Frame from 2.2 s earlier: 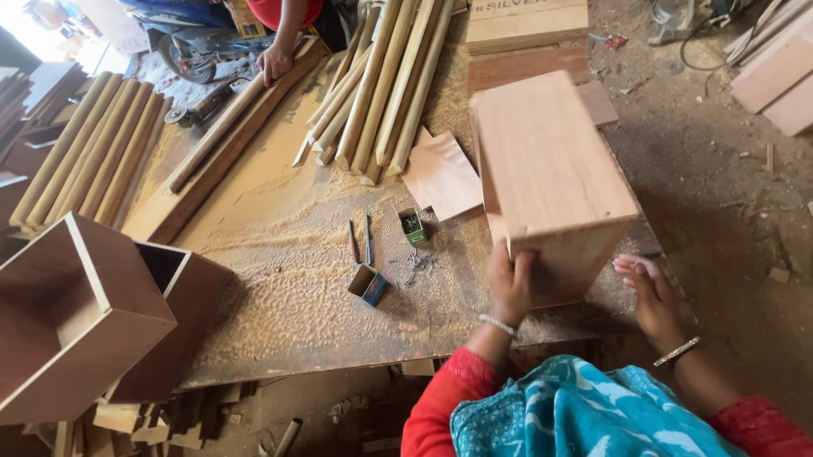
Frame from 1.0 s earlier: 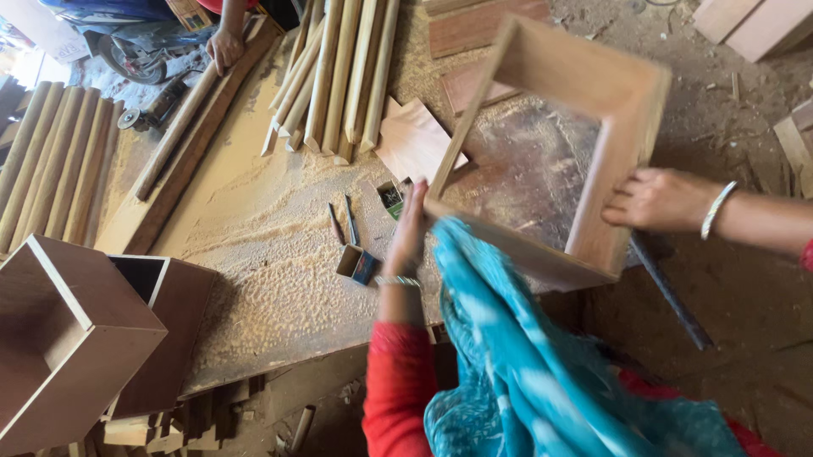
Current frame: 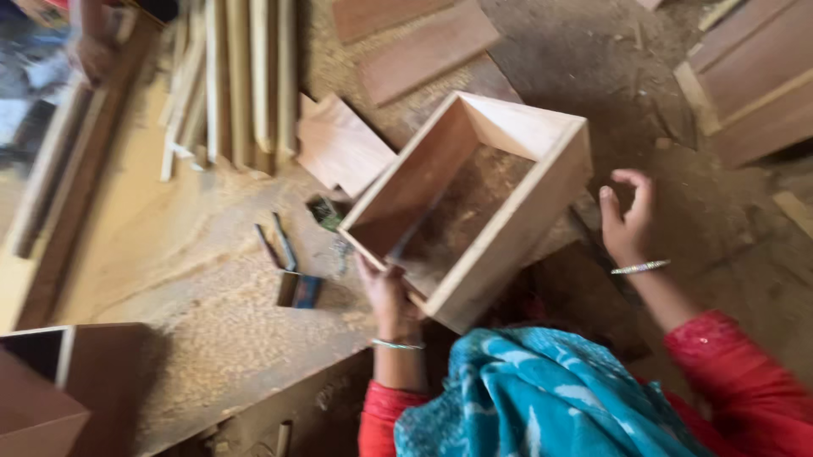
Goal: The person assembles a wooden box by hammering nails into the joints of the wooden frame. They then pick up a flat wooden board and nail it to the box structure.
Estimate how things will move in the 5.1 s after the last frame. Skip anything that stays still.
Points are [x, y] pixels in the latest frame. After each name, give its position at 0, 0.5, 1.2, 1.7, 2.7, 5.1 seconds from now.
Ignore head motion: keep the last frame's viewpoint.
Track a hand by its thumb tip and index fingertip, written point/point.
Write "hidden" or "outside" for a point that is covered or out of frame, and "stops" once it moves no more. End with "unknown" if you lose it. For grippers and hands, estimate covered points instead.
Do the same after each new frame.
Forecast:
open wooden box frame: [467, 207] [475, 208] [476, 183] [488, 195] [500, 180] [585, 189]
hammer with metal head: [584, 231] [672, 195] [657, 160] [542, 77] [483, 68] [483, 68]
left hand: [400, 265]/[369, 237] [410, 277]/[367, 242] [390, 244]/[359, 216] [394, 343]/[386, 331] [437, 250]/[405, 247] unknown
right hand: [580, 202]/[608, 171] [646, 237]/[664, 245] [636, 188]/[644, 200] [551, 92]/[557, 104] [657, 141]/[647, 149] outside

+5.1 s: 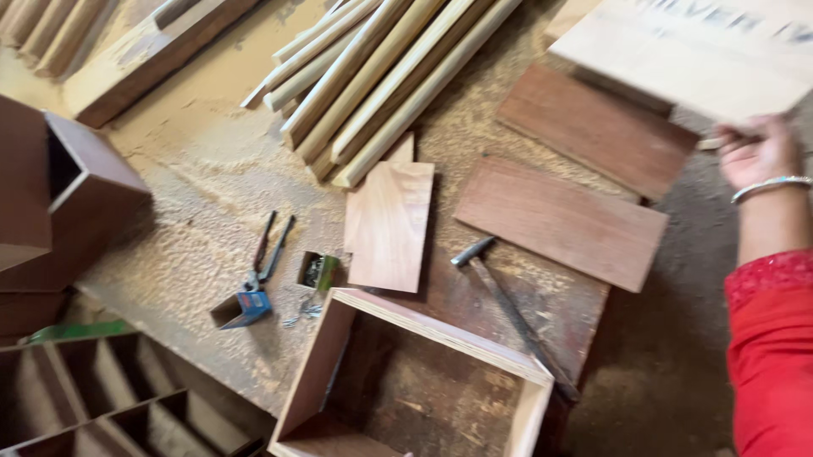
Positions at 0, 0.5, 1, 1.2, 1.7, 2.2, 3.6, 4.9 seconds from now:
plywood board printed SILVER: [692, 44] [456, 266] outside outside outside outside [397, 456] [431, 452]
right hand: [733, 107]/[743, 88] [572, 350]/[565, 316] outside outside outside outside outside outside

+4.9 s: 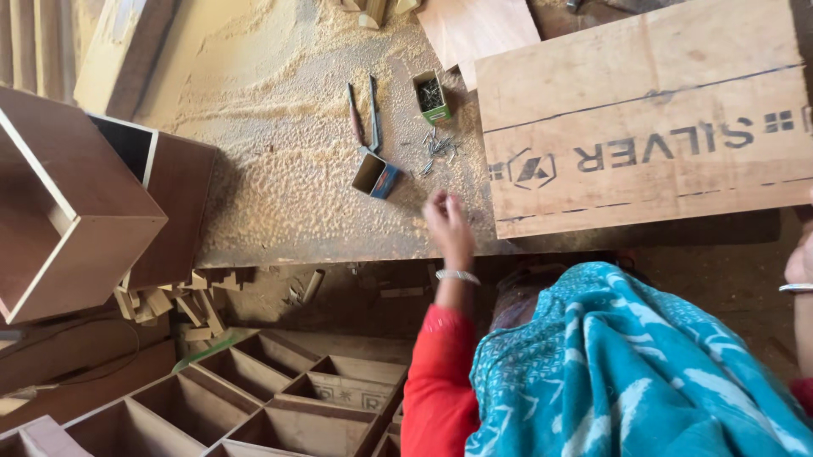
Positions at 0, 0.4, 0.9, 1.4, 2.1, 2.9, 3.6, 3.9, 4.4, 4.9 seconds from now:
hammer with metal head: [599, 4] [599, 4] [599, 4] [599, 4] [599, 4] [599, 4] outside outside outside outside
plywood board printed SILVER: [645, 121] [631, 116] [623, 122] [632, 112] [655, 108] stops
small bunch of nails: hidden hidden hidden [420, 85] [569, 88] stops
left hand: [450, 198]/[449, 191] [426, 137]/[417, 127] [420, 95]/[419, 101] [413, 85]/[415, 82] [559, 97]/[553, 98] [593, 146]/[588, 142] [641, 154]/[638, 143] [660, 165]/[661, 158] [763, 175]/[772, 170] [773, 170]/[778, 165]
right hand: [792, 185]/[794, 174] [805, 178]/[805, 163] [789, 184]/[796, 178] [791, 186]/[799, 181] [786, 159]/[778, 156] [702, 15]/[701, 3] outside outside outside [812, 238]/[810, 230]

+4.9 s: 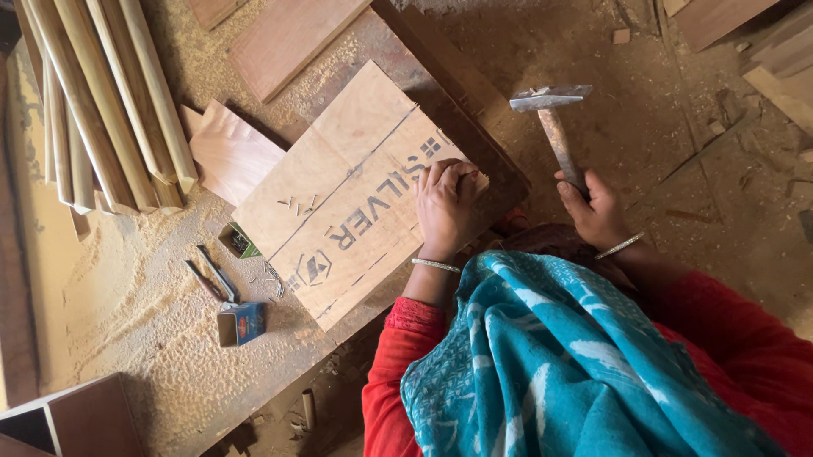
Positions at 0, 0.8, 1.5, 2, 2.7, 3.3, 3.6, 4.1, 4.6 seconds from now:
hammer with metal head: [558, 137] [554, 142] [528, 171] [524, 176] [517, 151] [510, 138] [515, 132] [521, 134] [523, 133]
left hand: [471, 176]/[471, 172] [469, 174]/[469, 170] [472, 174]/[470, 171] [472, 177]/[467, 172] [469, 181]/[464, 171] [320, 318]/[312, 311] [325, 319]/[317, 311] [325, 312]/[317, 302] [325, 309]/[317, 299]
right hand: [561, 188]/[559, 180] [560, 190]/[558, 179] [559, 200]/[576, 192] [557, 197]/[571, 183] [528, 192]/[541, 184] [494, 178]/[494, 170] [495, 173]/[496, 168] [497, 169]/[499, 163] [497, 165]/[498, 160]

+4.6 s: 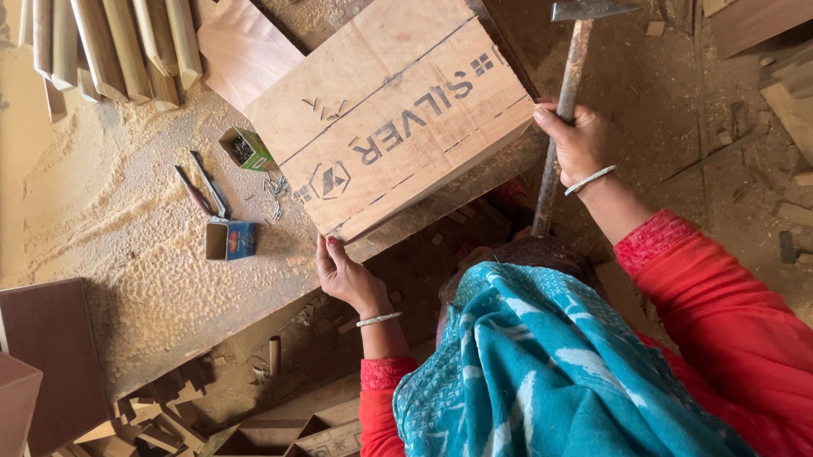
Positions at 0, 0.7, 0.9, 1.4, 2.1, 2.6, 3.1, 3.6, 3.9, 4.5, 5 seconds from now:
hammer with metal head: [569, 86] [570, 85] [569, 83] [557, 87] [542, 72] [581, 88] [575, 85] [580, 88] [569, 88] [597, 96] [567, 92]
left hand: [329, 242]/[320, 232] [329, 240]/[320, 231] [330, 240]/[321, 231] [379, 207]/[349, 200] [515, 118]/[510, 96] [511, 119]/[511, 100] [511, 119]/[510, 100] [513, 115]/[512, 95] [513, 115]/[514, 98] stops
right hand: [537, 115]/[540, 110] [538, 111]/[540, 105] [537, 110]/[539, 103] [527, 117]/[530, 112] [530, 111]/[530, 99] [614, 110]/[627, 103] [611, 103]/[635, 93] [614, 100]/[638, 88] [607, 103]/[634, 91] [610, 108]/[626, 96] [596, 108]/[620, 98]

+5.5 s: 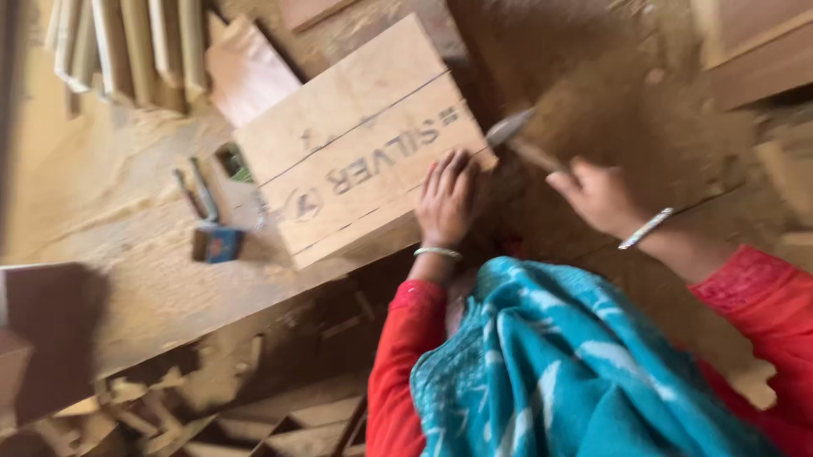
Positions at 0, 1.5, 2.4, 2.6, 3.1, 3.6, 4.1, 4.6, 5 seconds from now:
hammer with metal head: [531, 150] [567, 201] [563, 200] [565, 199] [559, 200] [536, 193] [507, 182] [514, 127] [520, 121]
left hand: [476, 181]/[475, 167] [437, 181]/[437, 178] [350, 171]/[341, 158] [413, 187]/[415, 179] [451, 188]/[448, 184] [453, 188]/[450, 181] [453, 189]/[451, 183] [308, 247]/[285, 246] [298, 255]/[290, 243]
right hand: [556, 182]/[577, 186] [573, 232]/[579, 248] [568, 234]/[574, 249] [570, 234]/[576, 250] [567, 235]/[574, 252] [555, 225]/[568, 231] [532, 205]/[558, 206] [495, 169]/[506, 155] [492, 159]/[508, 157]

